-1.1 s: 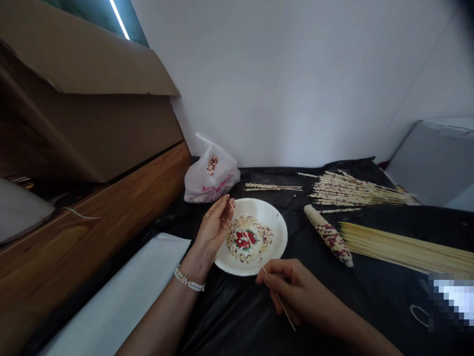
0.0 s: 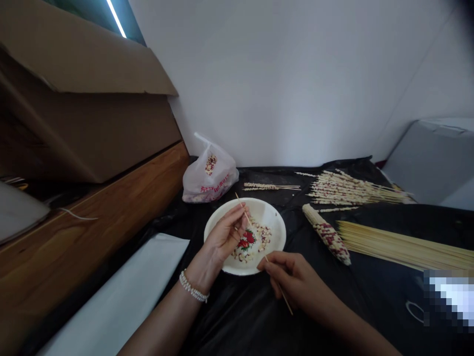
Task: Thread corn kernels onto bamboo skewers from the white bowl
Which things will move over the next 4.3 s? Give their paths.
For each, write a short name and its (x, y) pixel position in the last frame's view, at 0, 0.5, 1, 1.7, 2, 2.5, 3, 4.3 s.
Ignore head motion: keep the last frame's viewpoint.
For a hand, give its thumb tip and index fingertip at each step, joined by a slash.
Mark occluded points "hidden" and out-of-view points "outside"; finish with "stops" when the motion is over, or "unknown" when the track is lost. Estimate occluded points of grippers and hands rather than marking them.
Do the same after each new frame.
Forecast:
bamboo skewer: (264, 254) (270, 238) (275, 227) (277, 217) (275, 217) (262, 270) (261, 279) (262, 277)
left hand: (244, 212)/(242, 205) (267, 227)/(267, 218) (251, 210)/(271, 217) (274, 229)/(281, 231) (275, 243)/(276, 236) (233, 208)/(232, 202) (232, 207)/(231, 200) (235, 204)/(234, 199)
right hand: (259, 261)/(262, 281) (267, 249)/(267, 265) (272, 245)/(272, 259) (278, 248)/(272, 248) (278, 250)/(272, 241) (254, 277)/(255, 288) (252, 284)/(252, 296) (256, 275)/(253, 291)

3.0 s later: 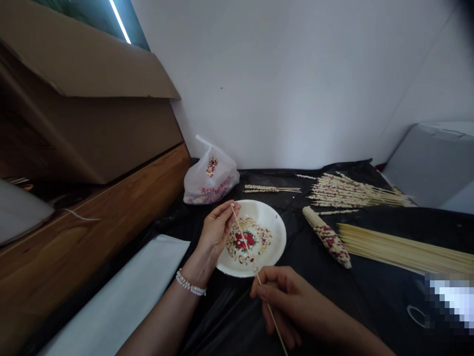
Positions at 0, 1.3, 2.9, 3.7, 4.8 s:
white enamel bowl: (249, 238) (249, 238) (248, 246) (255, 269) (240, 231)
bamboo skewer: (261, 281) (262, 278) (295, 217) (293, 219) (290, 241)
pile of loose corn kernels: (248, 242) (248, 242) (252, 248) (259, 276) (244, 236)
left hand: (232, 209)/(232, 202) (236, 206)/(234, 201) (262, 290)/(272, 283) (278, 260)/(276, 263) (214, 212)/(198, 222)
right hand: (252, 286)/(252, 297) (256, 277)/(253, 293) (296, 228)/(292, 230) (294, 231)/(291, 234) (296, 225)/(286, 226)

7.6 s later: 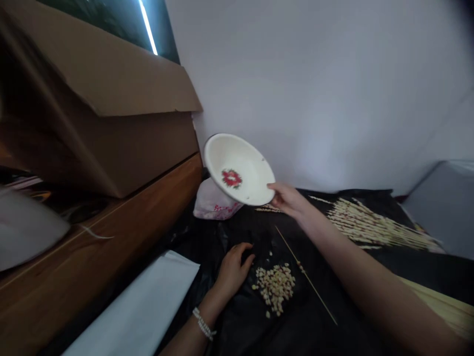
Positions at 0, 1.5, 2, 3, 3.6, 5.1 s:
white enamel bowl: (240, 170) outside outside hidden hidden hidden
bamboo skewer: (305, 274) (305, 274) (303, 260) (320, 287) (316, 328) (310, 324)
left hand: (252, 255)/(254, 248) (253, 253)/(256, 250) (259, 257)/(261, 256) (264, 261)/(263, 258) (263, 256)/(263, 249) (258, 251)/(260, 251)

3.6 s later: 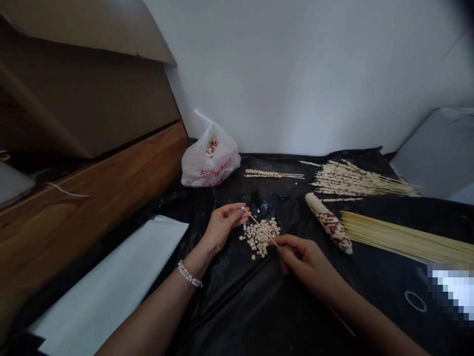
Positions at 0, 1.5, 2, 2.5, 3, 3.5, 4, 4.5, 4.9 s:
bamboo skewer: (293, 265) (288, 261) (286, 254) (278, 241) (292, 227) (291, 229) (291, 228) (287, 241) (284, 245)
left hand: (246, 210)/(246, 206) (240, 206)/(242, 206) (257, 220)/(259, 221) (265, 228)/(265, 228) (244, 217)/(245, 217) (244, 226)/(249, 227) (247, 225)/(249, 228) (235, 205)/(235, 202) (232, 204)/(232, 201)
right hand: (276, 248)/(267, 248) (272, 248)/(267, 240) (275, 246)/(272, 229) (277, 244)/(277, 257) (291, 229)/(290, 238) (291, 230)/(288, 239) (291, 230)/(289, 238) (282, 240)/(281, 250) (281, 244)/(280, 256)

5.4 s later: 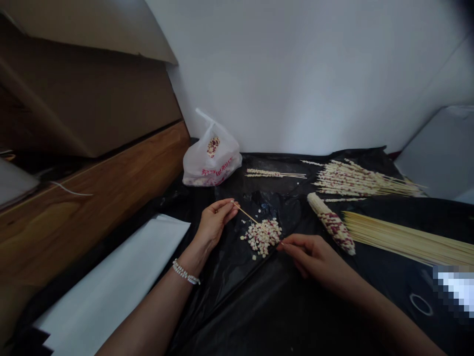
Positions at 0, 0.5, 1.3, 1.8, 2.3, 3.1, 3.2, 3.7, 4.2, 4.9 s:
bamboo skewer: (284, 246) (284, 247) (283, 246) (281, 246) (281, 244) (291, 230) (291, 230) (292, 230) (291, 231) (287, 239)
left hand: (234, 203)/(234, 201) (237, 203)/(234, 202) (229, 200)/(232, 200) (229, 204)/(231, 201) (245, 212)/(246, 210) (267, 240)/(274, 236) (259, 232)/(265, 231) (258, 226)/(264, 225) (258, 230)/(259, 230) (230, 200)/(230, 197)
right hand: (281, 245)/(280, 257) (280, 246)/(277, 259) (280, 244)/(280, 258) (280, 245)/(281, 260) (279, 244)/(278, 256) (290, 232)/(285, 239) (290, 232)/(285, 240) (291, 231)/(283, 237) (289, 232)/(282, 236) (285, 239)/(278, 248)

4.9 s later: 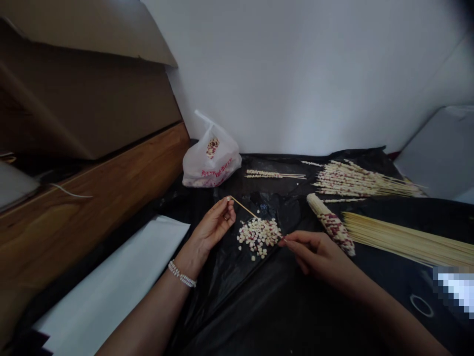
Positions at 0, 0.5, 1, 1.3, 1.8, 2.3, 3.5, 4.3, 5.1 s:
left hand: (229, 201)/(229, 198) (228, 201)/(229, 198) (227, 202)/(228, 200) (226, 203)/(228, 200) (227, 203)/(228, 202) (228, 203)/(230, 202) (227, 204)/(228, 201) (227, 203)/(228, 201) (237, 208)/(238, 207)

